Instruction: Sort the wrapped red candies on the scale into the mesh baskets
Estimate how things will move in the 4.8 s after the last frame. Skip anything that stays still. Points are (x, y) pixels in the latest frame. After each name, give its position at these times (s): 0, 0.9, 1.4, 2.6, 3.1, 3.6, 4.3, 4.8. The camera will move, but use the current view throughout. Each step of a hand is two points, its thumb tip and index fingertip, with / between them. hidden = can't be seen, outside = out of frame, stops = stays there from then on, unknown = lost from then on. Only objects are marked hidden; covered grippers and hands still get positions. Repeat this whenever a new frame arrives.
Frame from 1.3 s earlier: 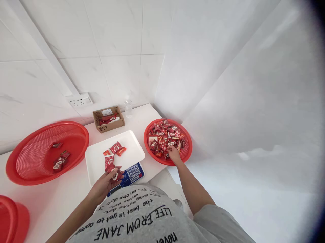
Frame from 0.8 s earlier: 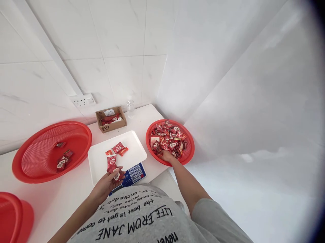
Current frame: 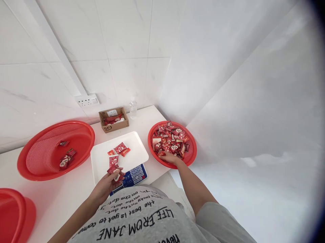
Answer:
small red mesh basket: (56, 150) (56, 150) (56, 150) (56, 150) (15, 170) outside (50, 153) (50, 153)
dark red candy with white emblem: (118, 178) (116, 181) (111, 181) (169, 157) stops
dark red candy with white emblem: (161, 154) (145, 155) (124, 161) (121, 161) stops
left hand: (120, 170)/(122, 168) (117, 172)/(120, 172) (115, 175)/(117, 174) (46, 175)/(6, 187) unknown
right hand: (160, 158)/(161, 157) (146, 153)/(146, 151) (130, 168)/(125, 164) (170, 152)/(170, 151) (169, 153)/(168, 154) stops

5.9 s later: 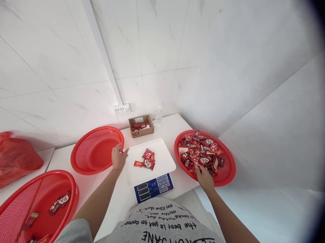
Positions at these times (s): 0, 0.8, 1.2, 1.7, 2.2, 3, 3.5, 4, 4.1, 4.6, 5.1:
dark red candy with white emblem: (197, 171) (198, 169) (197, 170) (197, 169) (197, 169) (197, 170) (198, 169) (156, 171) (154, 171) (142, 159) (142, 159)
dark red candy with white emblem: (149, 165) (145, 160) (139, 159) (115, 149) stops
red candy with white edge: (121, 151) (109, 155) stops
red candy with white print: (148, 155) (148, 155) (148, 155) (148, 155) (148, 155) (147, 157) (108, 152) hidden hidden hidden hidden
small orange candy: (138, 164) (138, 164) (138, 164) (138, 164) (128, 153) hidden hidden hidden hidden hidden hidden
small orange candy: (153, 157) (153, 157) (153, 157) (153, 157) (153, 157) (152, 158) (110, 152) hidden hidden hidden hidden
left hand: (127, 148)/(122, 143) (147, 161)/(146, 151) (139, 160)/(142, 151) (126, 157)/(130, 149) (126, 157)/(131, 152) (149, 160)/(152, 158) (113, 152)/(110, 147) (158, 172)/(158, 170) (155, 169)/(153, 168) (145, 170)/(140, 166) (158, 168)/(153, 165)
right hand: (196, 166)/(195, 165) (196, 166)/(195, 165) (196, 166)/(194, 165) (196, 166)/(195, 166) (196, 166)/(195, 166) (196, 167)/(194, 166) (197, 166)/(196, 165) (157, 169)/(154, 166) (159, 171)/(155, 166) (199, 160)/(201, 155) (196, 158)/(194, 155)

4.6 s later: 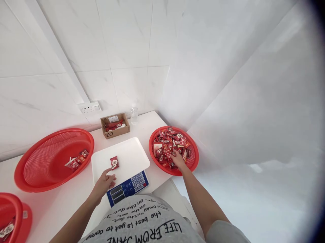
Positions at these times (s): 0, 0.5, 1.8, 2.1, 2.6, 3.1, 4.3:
red and gold candy packet: hidden hidden (166, 153) (164, 156) (146, 171) (131, 177) (126, 156)
left hand: (116, 173)/(113, 169) (129, 170)/(126, 166) (148, 169)/(145, 167) (155, 165)/(153, 164) (147, 164)/(147, 169) (127, 169)/(129, 174) (121, 178)/(120, 167)
right hand: (171, 154)/(172, 149) (168, 153)/(166, 150) (170, 154)/(168, 152) (169, 155)/(166, 153) (148, 167)/(148, 172) (133, 171)/(134, 175) (173, 152)/(178, 149)

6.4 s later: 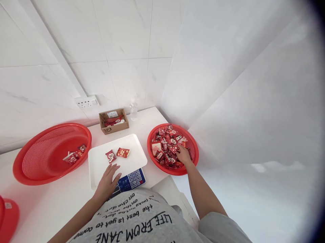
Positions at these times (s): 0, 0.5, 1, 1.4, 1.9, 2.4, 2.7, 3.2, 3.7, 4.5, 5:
long yellow snack packet: hidden (172, 150) (170, 152) (139, 164) (110, 170) (104, 172) (99, 171) (103, 171) stops
left hand: (120, 173)/(120, 167) (119, 174)/(120, 167) (121, 173)/(122, 167) (123, 169)/(125, 166) (104, 177)/(101, 167) (125, 178)/(123, 168) (123, 171)/(120, 162) (125, 164)/(123, 153) (123, 171)/(122, 160) (121, 175)/(121, 166) (121, 175)/(122, 167)
right hand: (177, 152)/(177, 144) (175, 154)/(177, 148) (174, 154)/(172, 157) (144, 171)/(143, 162) (144, 163)/(141, 157) (157, 160)/(155, 159) (157, 160)/(155, 159) (157, 160)/(155, 159) (171, 156)/(171, 150) (168, 157)/(170, 153) (174, 149)/(173, 148)

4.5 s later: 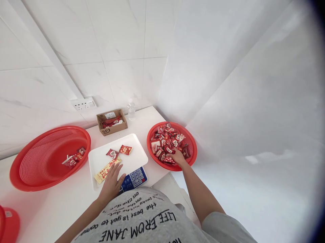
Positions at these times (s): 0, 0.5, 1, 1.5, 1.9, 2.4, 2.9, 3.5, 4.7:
bright red candy packet: hidden (177, 144) (174, 149) (144, 158) (124, 163) (127, 164) (117, 177) (117, 180) (120, 180)
pinkish red candy packet: hidden hidden hidden hidden hidden hidden (171, 147) (138, 160) (126, 163)
left hand: (123, 175)/(123, 165) (123, 174)/(123, 166) (123, 175)/(123, 167) (124, 178)/(126, 171) (126, 179)/(126, 169) (125, 168)/(131, 164) (118, 173)/(117, 171) (119, 175)/(117, 175) (125, 178)/(122, 175)
right hand: (168, 154)/(170, 150) (173, 146)/(172, 145) (172, 149)/(172, 146) (143, 159)/(142, 154) (150, 158)/(147, 153) (164, 157)/(162, 155) (170, 150)/(169, 149) (141, 159)/(141, 161) (176, 154)/(174, 157)

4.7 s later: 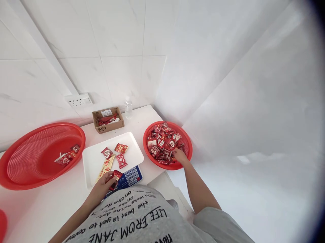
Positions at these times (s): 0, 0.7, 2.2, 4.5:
bright red candy packet: (115, 178) (117, 179) (119, 178) (156, 156)
small red candy: hidden (171, 155) (126, 175) (161, 153)
right hand: (172, 153)/(170, 156) (172, 158)/(170, 156) (120, 178)/(115, 179) (156, 154)/(157, 159)

